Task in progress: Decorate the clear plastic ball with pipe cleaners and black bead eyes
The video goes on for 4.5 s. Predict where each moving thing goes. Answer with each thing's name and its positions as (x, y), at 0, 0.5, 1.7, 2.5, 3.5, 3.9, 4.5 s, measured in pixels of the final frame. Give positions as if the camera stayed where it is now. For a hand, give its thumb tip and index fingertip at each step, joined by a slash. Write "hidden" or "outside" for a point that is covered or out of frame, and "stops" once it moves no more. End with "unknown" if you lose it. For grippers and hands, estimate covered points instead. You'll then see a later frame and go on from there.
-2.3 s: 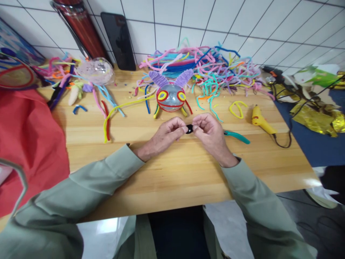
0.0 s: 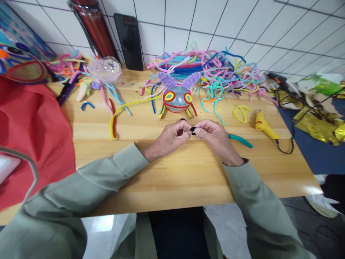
larger black pipe cleaner eye coil with bead: (193, 131) (197, 139) (188, 132) stops
smaller black pipe cleaner eye coil with bead: (183, 120) (183, 120) (182, 121) (169, 95) (170, 97) stops
left hand: (191, 134)/(189, 135) (195, 143)/(194, 146) (181, 123)/(181, 125) (166, 101)/(168, 99) (170, 101)/(173, 96) stops
right hand: (192, 130)/(194, 131) (197, 142)/(196, 139) (194, 128)/(190, 127) (189, 124)/(187, 124) (187, 127)/(187, 126) (188, 127)/(187, 127) (194, 126)/(191, 126)

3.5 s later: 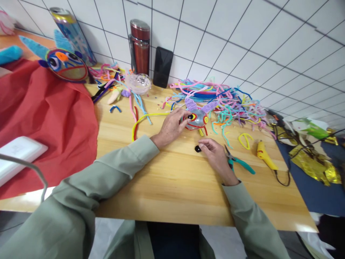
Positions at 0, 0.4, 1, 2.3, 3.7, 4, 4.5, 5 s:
larger black pipe cleaner eye coil with bead: (198, 149) (198, 149) (198, 149) (199, 149) (204, 148) stops
left hand: (188, 119)/(192, 116) (188, 119)/(190, 117) (187, 120)/(190, 116) (196, 149)/(197, 150) (209, 145)/(201, 150) (210, 148)/(202, 149) (210, 150)/(203, 150) (210, 151)/(205, 152)
right hand: (199, 144)/(198, 143) (200, 145)/(198, 144) (205, 145)/(201, 144) (201, 150)/(201, 147) (208, 148)/(207, 151) (209, 147)/(204, 149) (207, 148)/(206, 151) (210, 152)/(208, 154)

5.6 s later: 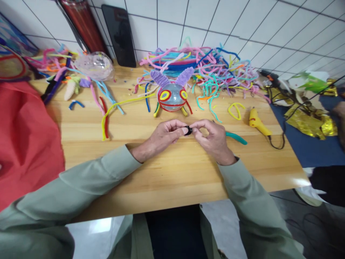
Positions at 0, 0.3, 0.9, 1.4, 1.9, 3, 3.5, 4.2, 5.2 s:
left hand: (191, 130)/(188, 131) (190, 134)/(187, 130) (183, 134)/(183, 135) (182, 136)/(182, 136) (185, 130)/(183, 133) (186, 132)/(184, 134) (187, 134)/(184, 136) (185, 139)/(183, 138) (184, 135)/(182, 135)
right hand: (194, 129)/(189, 129) (190, 129)/(188, 126) (190, 132)/(186, 128) (186, 131)/(186, 126) (185, 131)/(187, 124) (187, 135)/(186, 132) (187, 131)/(188, 129) (189, 135)/(188, 131) (191, 133)/(188, 128)

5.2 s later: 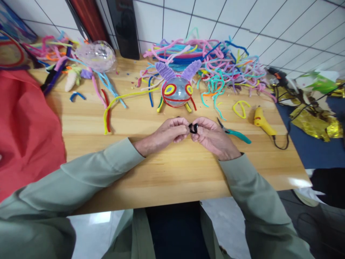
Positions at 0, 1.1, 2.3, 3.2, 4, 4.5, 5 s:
left hand: (189, 132)/(187, 132) (197, 127)/(189, 127) (200, 134)/(190, 128) (196, 131)/(188, 126) (194, 123)/(186, 124) (199, 126)/(188, 126) (196, 122)/(187, 126)
right hand: (196, 129)/(193, 125) (192, 127)/(193, 125) (193, 132)/(198, 124) (196, 126)/(193, 123) (193, 125)/(194, 122) stops

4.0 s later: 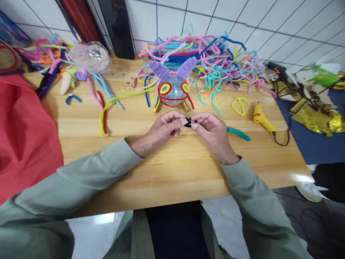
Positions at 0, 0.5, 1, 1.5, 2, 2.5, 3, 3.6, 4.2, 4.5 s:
left hand: (191, 122)/(182, 123) (195, 124)/(185, 125) (192, 121)/(184, 125) (193, 128)/(189, 122) (191, 125)/(189, 120) (192, 123)/(185, 124) (189, 119)/(181, 123) (193, 121)/(184, 121) (191, 126)/(184, 126) (191, 126)/(183, 128)
right hand: (190, 124)/(191, 120) (191, 123)/(193, 116) (192, 122)/(191, 118) (193, 120)/(191, 116) (192, 122)/(193, 119) (189, 124)/(191, 120) (190, 129)/(190, 132) (193, 125)/(197, 129) (189, 127)/(195, 129) (185, 129)/(189, 128)

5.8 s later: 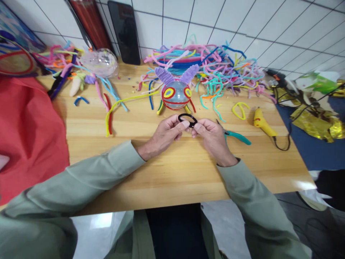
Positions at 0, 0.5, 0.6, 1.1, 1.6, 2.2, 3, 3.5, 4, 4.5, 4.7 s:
larger black pipe cleaner eye coil with bead: (189, 122) (188, 120) (188, 121) (192, 130) (194, 131) (191, 127) (190, 128) (189, 121) (190, 124) (191, 127) (192, 127)
left hand: (192, 123)/(189, 125) (193, 128)/(189, 125) (192, 127)/(189, 126) (196, 132)/(190, 136) (195, 130)/(189, 136) (192, 128)/(188, 125) (192, 126)/(188, 124) (194, 125)/(186, 130) (195, 129)/(187, 136) (195, 132)/(187, 137) (195, 132)/(187, 137)
right hand: (192, 124)/(193, 129) (191, 124)/(194, 132) (190, 124)/(194, 134) (192, 126)/(189, 123) (192, 127)/(190, 125) (194, 124)/(195, 124) (190, 126)/(191, 126) (193, 127)/(192, 126) (192, 126)/(191, 127) (194, 129)/(193, 129) (195, 127)/(195, 129)

